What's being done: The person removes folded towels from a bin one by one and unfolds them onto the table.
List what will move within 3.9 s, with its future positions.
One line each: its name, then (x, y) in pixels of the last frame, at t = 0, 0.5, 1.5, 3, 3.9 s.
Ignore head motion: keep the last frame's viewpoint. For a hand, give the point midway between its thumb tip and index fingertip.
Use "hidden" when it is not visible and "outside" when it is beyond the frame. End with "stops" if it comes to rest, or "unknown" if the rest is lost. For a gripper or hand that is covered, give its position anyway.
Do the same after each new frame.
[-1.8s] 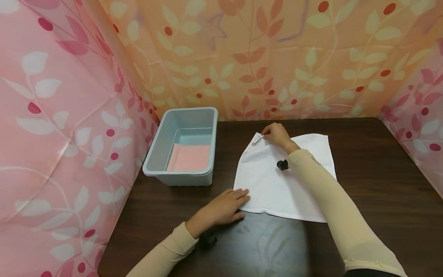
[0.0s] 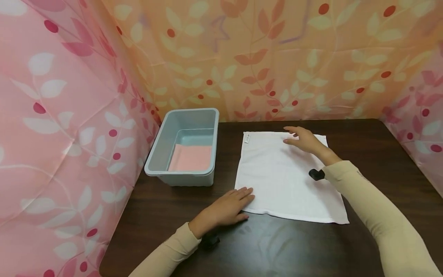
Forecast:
white towel: (289, 175) (285, 172) (272, 163) stops
left hand: (251, 207) (256, 217) (248, 206) (247, 206) (222, 182)
right hand: (284, 135) (303, 151) unknown

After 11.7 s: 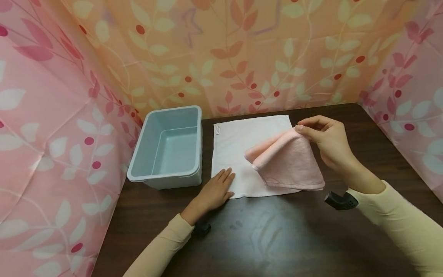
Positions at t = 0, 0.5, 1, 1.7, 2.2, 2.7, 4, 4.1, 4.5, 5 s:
pink towel: (287, 162) (287, 158) (289, 159) (288, 159) (288, 159) (288, 159) (289, 160) (291, 160) (292, 161) (301, 160)
right hand: (297, 125) (300, 126) (299, 132) (302, 130) (278, 160) (270, 176) (309, 148) (312, 149) (317, 152) (346, 150)

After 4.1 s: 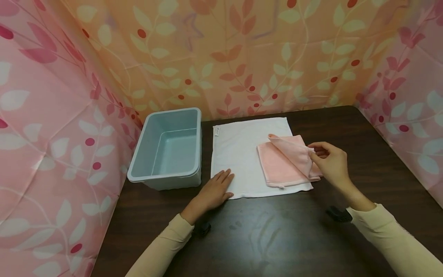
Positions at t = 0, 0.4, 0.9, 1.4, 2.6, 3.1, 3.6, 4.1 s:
pink towel: (289, 161) (290, 161) (299, 161) (306, 160) stops
right hand: (309, 149) (314, 153) (342, 151) (358, 155) (366, 168) (316, 166) (279, 185) (277, 183)

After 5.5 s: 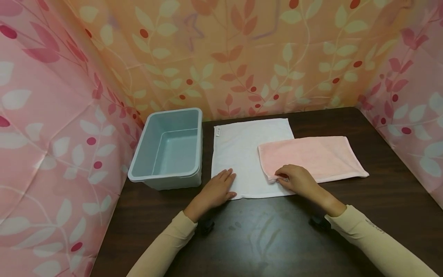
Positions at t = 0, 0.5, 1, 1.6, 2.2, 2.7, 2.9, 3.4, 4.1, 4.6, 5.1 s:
pink towel: (310, 159) (310, 159) (311, 159) (311, 161) (314, 174) (312, 177) (312, 177) (312, 177) (319, 184) (325, 187) (326, 186)
left hand: (235, 185) (251, 168) (255, 157) unknown
right hand: (277, 179) (277, 179) (279, 180) (286, 182) (289, 199) (306, 181) (329, 167) (332, 176) (342, 185) (346, 189) (335, 182)

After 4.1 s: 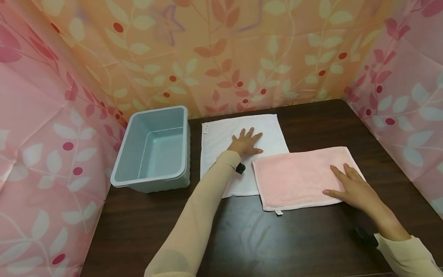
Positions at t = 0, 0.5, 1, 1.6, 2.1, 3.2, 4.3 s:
right hand: (329, 179) (333, 183) (322, 177) (267, 200) (262, 209) (265, 205) (273, 192)

